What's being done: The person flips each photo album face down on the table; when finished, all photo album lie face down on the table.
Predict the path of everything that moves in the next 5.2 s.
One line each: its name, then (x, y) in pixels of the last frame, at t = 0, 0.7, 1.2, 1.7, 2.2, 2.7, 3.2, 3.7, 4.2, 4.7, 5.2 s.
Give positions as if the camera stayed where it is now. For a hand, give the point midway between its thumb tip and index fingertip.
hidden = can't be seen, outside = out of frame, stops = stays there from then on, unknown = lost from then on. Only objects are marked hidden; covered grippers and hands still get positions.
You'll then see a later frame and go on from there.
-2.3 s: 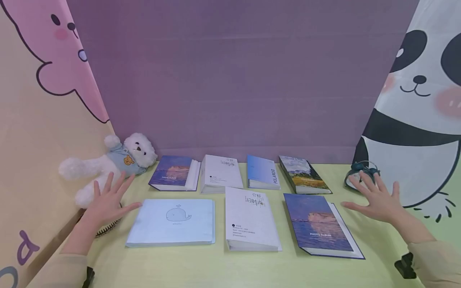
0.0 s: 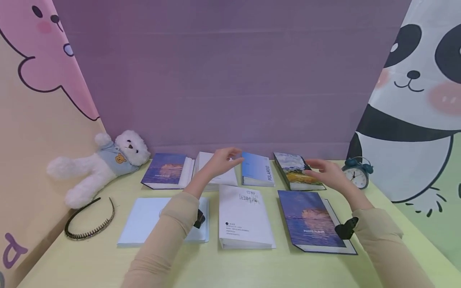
landscape painting photo album: (297, 171) (297, 171) (297, 171) (297, 171) (293, 168) (292, 168) (292, 168) (293, 167) (292, 165) (290, 161) (288, 160)
left hand: (252, 155) (287, 154) (295, 164) (296, 173) (293, 180) (290, 181) (291, 181) (293, 180) (294, 176) (291, 169) (289, 165)
right hand: (311, 165) (304, 170) (302, 174) (300, 178) (299, 180) (299, 181) (300, 181) (302, 181) (302, 175) (301, 167) (298, 161)

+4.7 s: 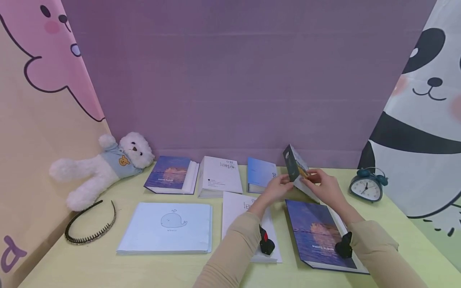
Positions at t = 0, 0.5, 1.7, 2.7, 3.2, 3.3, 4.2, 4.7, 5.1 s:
landscape painting photo album: (299, 170) (297, 169) (305, 170) (307, 174) (308, 176) (308, 176) (307, 180) stops
left hand: (299, 177) (298, 173) (305, 180) (305, 189) stops
right hand: (310, 176) (307, 169) (318, 167) (329, 172) (332, 177) (333, 179) (336, 188) (334, 188) (332, 187)

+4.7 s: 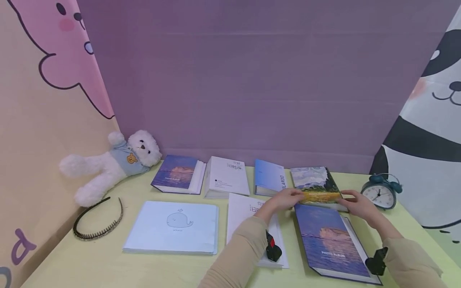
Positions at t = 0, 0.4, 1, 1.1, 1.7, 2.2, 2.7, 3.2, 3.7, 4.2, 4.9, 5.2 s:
left hand: (310, 192) (312, 194) (310, 191) (310, 190) (310, 180) (281, 166) (258, 163) (257, 178) (260, 181) (263, 183) (261, 182) (260, 181)
right hand: (344, 194) (342, 192) (342, 191) (344, 192) (328, 177) (295, 173) (275, 171) (273, 177) (270, 182) stops

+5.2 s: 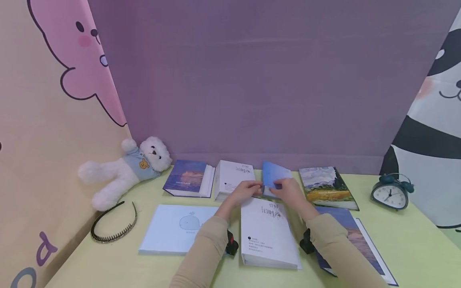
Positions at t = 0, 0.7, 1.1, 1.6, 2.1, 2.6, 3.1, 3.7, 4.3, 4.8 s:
left hand: (269, 183) (266, 178) (265, 178) (269, 174) (274, 177) (279, 185) (278, 190) (277, 193) stops
right hand: (279, 184) (279, 176) (278, 174) (280, 170) (284, 169) (285, 172) (297, 178) (304, 185) (304, 190) (302, 189)

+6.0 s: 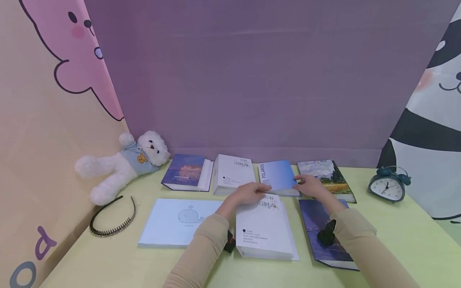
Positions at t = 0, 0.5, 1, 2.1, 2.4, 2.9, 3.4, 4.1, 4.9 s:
small white photo album: (234, 174) (234, 174) (234, 174) (233, 174) (234, 174) (233, 174) (231, 172) (228, 168) (228, 166)
left hand: (276, 189) (274, 180) (253, 168) (229, 178) (228, 181) (228, 183) (226, 179) (221, 167) (224, 164)
right hand: (300, 182) (296, 173) (270, 168) (250, 179) (249, 182) (250, 182) (249, 179) (246, 179) (236, 165)

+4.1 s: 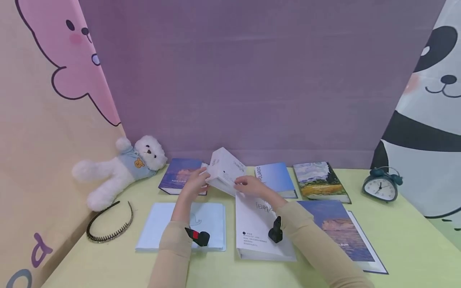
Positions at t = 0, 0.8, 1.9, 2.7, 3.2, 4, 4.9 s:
small white photo album: (225, 171) (225, 169) (226, 168) (237, 168) (241, 167) (236, 171) (231, 175)
left hand: (218, 170) (221, 166) (225, 161) (237, 169) (244, 174) (236, 180) (227, 184)
right hand: (243, 181) (233, 168) (238, 160) (249, 160) (252, 161) (253, 166) (254, 176)

